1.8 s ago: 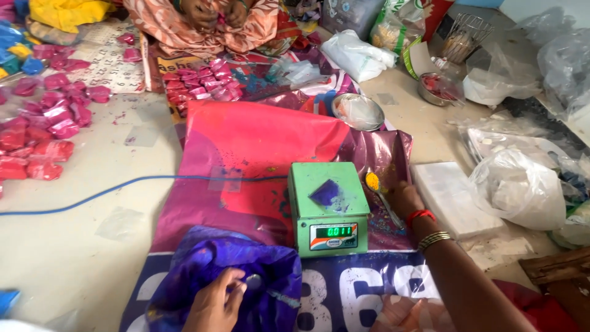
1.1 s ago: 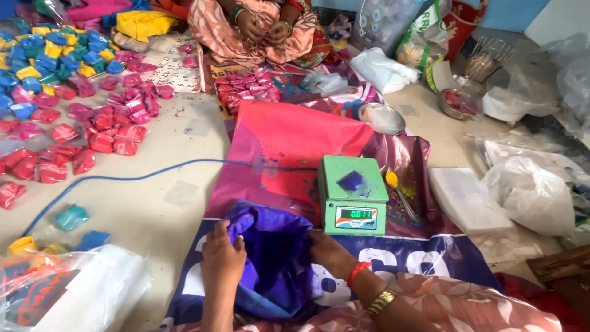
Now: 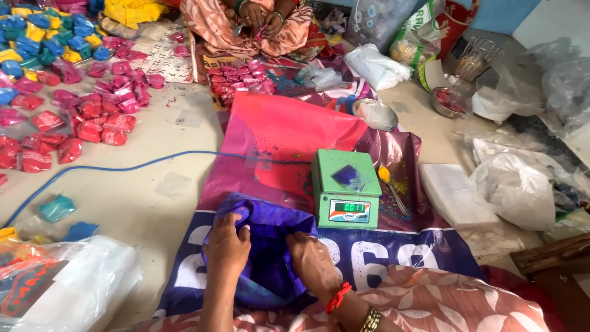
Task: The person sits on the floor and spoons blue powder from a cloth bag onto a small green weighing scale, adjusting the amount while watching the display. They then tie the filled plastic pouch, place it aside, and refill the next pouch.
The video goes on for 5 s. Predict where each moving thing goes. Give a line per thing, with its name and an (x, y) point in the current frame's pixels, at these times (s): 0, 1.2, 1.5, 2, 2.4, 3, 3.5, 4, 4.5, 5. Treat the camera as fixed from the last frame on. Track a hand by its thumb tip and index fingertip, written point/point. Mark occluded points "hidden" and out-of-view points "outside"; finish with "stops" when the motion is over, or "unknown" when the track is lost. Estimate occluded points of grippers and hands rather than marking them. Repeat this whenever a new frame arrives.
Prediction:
blue cloth bag of powder: (265, 251) (263, 251) (263, 250) (264, 251) (265, 253) (266, 253) (267, 254) (268, 247) (261, 235) (261, 232)
steel spoon with blue stains: hidden (371, 183) (369, 185) (386, 201) (313, 237) (285, 254) stops
small pouch of blue powder: (348, 177) (348, 177) (348, 177) (348, 177) (348, 177) (348, 177) (354, 172) (282, 172) (289, 150) (289, 148)
left hand: (247, 227)/(239, 217) (250, 228)/(243, 218) (252, 227)/(246, 217) (252, 228)/(247, 217) (253, 230)/(247, 219) (256, 231)/(249, 220) (260, 230)/(253, 218) (263, 229)/(255, 218) (263, 232)/(256, 220) (269, 237)/(262, 221)
right hand: (297, 250)/(291, 245) (386, 192)/(383, 188) (386, 195)/(384, 191) (410, 216)/(406, 212) (337, 256)/(331, 248) (363, 201)/(364, 198) (358, 164)/(360, 160) (285, 166)/(285, 161) (292, 144)/(291, 142) (258, 158)/(261, 151)

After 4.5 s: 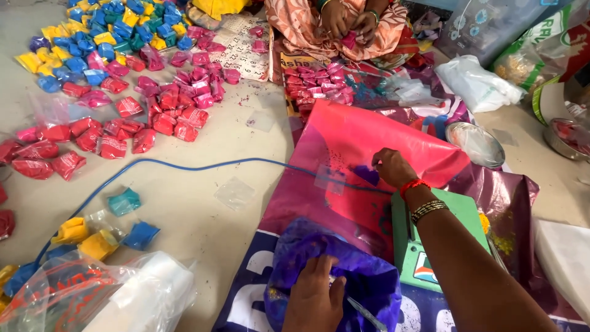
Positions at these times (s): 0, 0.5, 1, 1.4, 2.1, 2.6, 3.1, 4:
blue cloth bag of powder: (336, 279) (335, 274) (330, 268) (334, 273) (347, 321) stops
empty clear plastic pouch: (330, 179) (330, 179) (326, 173) (329, 185) (381, 280) (406, 305) outside hidden
left hand: (342, 279)/(334, 261) (346, 284)/(338, 262) (349, 284)/(342, 262) (350, 282)/(342, 263) (355, 268)/(357, 272) (388, 300)/(378, 302) (330, 267)/(331, 259) (278, 264)/(251, 240)
right hand: (373, 166)/(372, 164) (330, 174)/(333, 166) (326, 180)/(330, 172) (334, 177)/(337, 175) (400, 294)/(397, 267) (426, 312)/(424, 299) outside (504, 307)/(495, 281)

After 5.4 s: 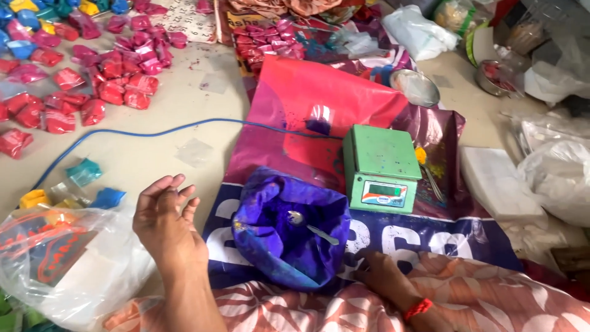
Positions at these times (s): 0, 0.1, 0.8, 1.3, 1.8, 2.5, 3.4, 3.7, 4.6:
empty clear plastic pouch: (350, 269) (348, 268) (364, 251) (364, 213) (349, 226) (352, 221) (342, 215) (344, 213) (305, 210)
left hand: (171, 188)/(167, 181) (174, 187)/(171, 180) (288, 198)/(290, 190) (352, 227)/(351, 222) (351, 234)/(342, 219) (354, 220)/(349, 212) (333, 221)/(337, 212) (333, 228)/(341, 210) (294, 201)/(302, 191)
right hand: (354, 271)/(355, 258) (351, 277)/(352, 258) (376, 253)/(372, 249) (381, 220)/(375, 206) (368, 239)/(367, 215) (354, 246)/(353, 236) (354, 240)/(353, 221) (353, 235)/(353, 216) (417, 146)/(417, 139)

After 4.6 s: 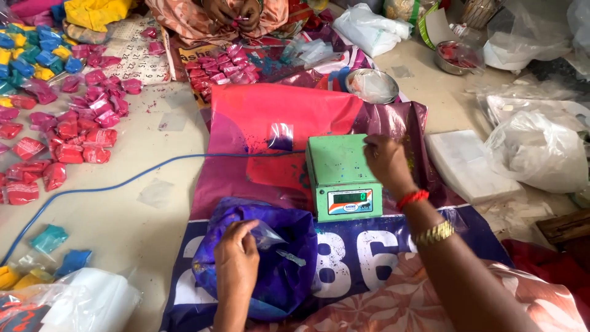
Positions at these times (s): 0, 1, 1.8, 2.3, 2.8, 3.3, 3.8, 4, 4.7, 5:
green digital weighing scale: (344, 176) (344, 176) (343, 170) (342, 170) (347, 172) (353, 220) (354, 237) (351, 239) (350, 237) (344, 241)
empty clear plastic pouch: (265, 236) hidden hidden hidden hidden hidden (253, 250) stops
left hand: (247, 232)/(253, 220) (291, 186)/(289, 186) (317, 155)/(313, 158) (316, 156)/(312, 154) (324, 161)/(321, 156) (328, 207)/(299, 200) (328, 224)/(294, 216) (326, 226)/(293, 217) (326, 224)/(301, 213) (316, 216)/(297, 204)
right hand: (364, 149)/(364, 141) (378, 157)/(374, 164) (372, 146)/(360, 158) (369, 148)/(360, 163) (374, 152)/(365, 160) (385, 195)/(374, 204) (384, 212)/(371, 222) (382, 212)/(370, 225) (379, 212)/(365, 225) (375, 212)/(369, 223)

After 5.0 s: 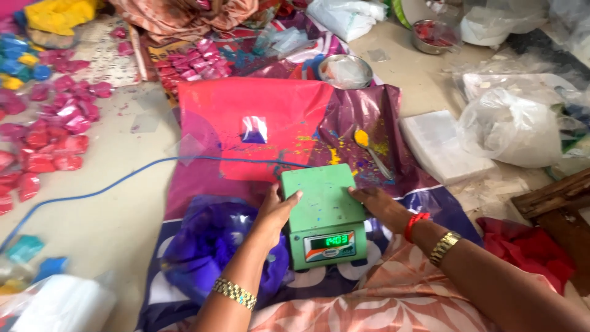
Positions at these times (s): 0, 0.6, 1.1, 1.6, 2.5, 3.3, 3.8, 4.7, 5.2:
blue cloth bag of powder: (224, 252) (244, 251) (244, 251) (232, 243) (229, 241) (205, 254) stops
empty clear plastic pouch: (240, 226) (240, 226) (240, 226) (240, 226) (219, 218) (227, 236) (245, 236) (236, 240) (240, 241)
left hand: (299, 194)/(282, 184) (194, 235)/(180, 227) (189, 233)/(183, 235) (176, 240)/(172, 246) (187, 214)/(183, 208) (216, 230)/(217, 222) (233, 244)/(230, 232) (229, 240)/(229, 231) (226, 239)/(228, 231)
right hand: (355, 186)/(351, 198) (289, 290)/(293, 289) (279, 276)/(280, 274) (275, 246)/(277, 237) (225, 211)/(220, 204) (230, 252)/(233, 245) (252, 255)/(246, 251) (241, 252)/(242, 238) (245, 252)/(243, 238)

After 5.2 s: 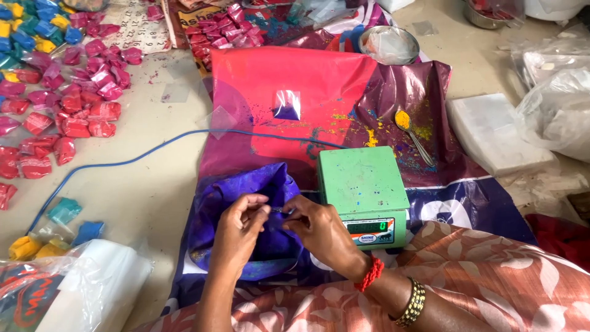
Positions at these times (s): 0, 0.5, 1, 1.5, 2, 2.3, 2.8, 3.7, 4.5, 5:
steel spoon with blue stains: (198, 233) (198, 233) (198, 233) (198, 233) (198, 233) (198, 233) (198, 233) (198, 233) (198, 233) (242, 220)
empty clear plastic pouch: (277, 212) (281, 213) (284, 214) (277, 204) (280, 218) (282, 212) (279, 210) (285, 207) (237, 201) (218, 198)
left hand: (267, 209)/(268, 201) (272, 211)/(269, 201) (274, 212)/(271, 201) (264, 207)/(258, 199) (280, 214)/(269, 209) (282, 217)/(269, 213) (283, 223)/(271, 198) (291, 221)/(277, 191) (256, 215)/(234, 189) (235, 214)/(213, 190)
right hand: (287, 223)/(285, 209) (281, 225)/(293, 218) (290, 222)/(295, 210) (294, 214)/(290, 194) (287, 222)/(280, 194) (293, 224)/(288, 207) (296, 229)/(283, 208) (287, 226)/(277, 208) (307, 192)/(303, 184) (289, 213)/(289, 200)

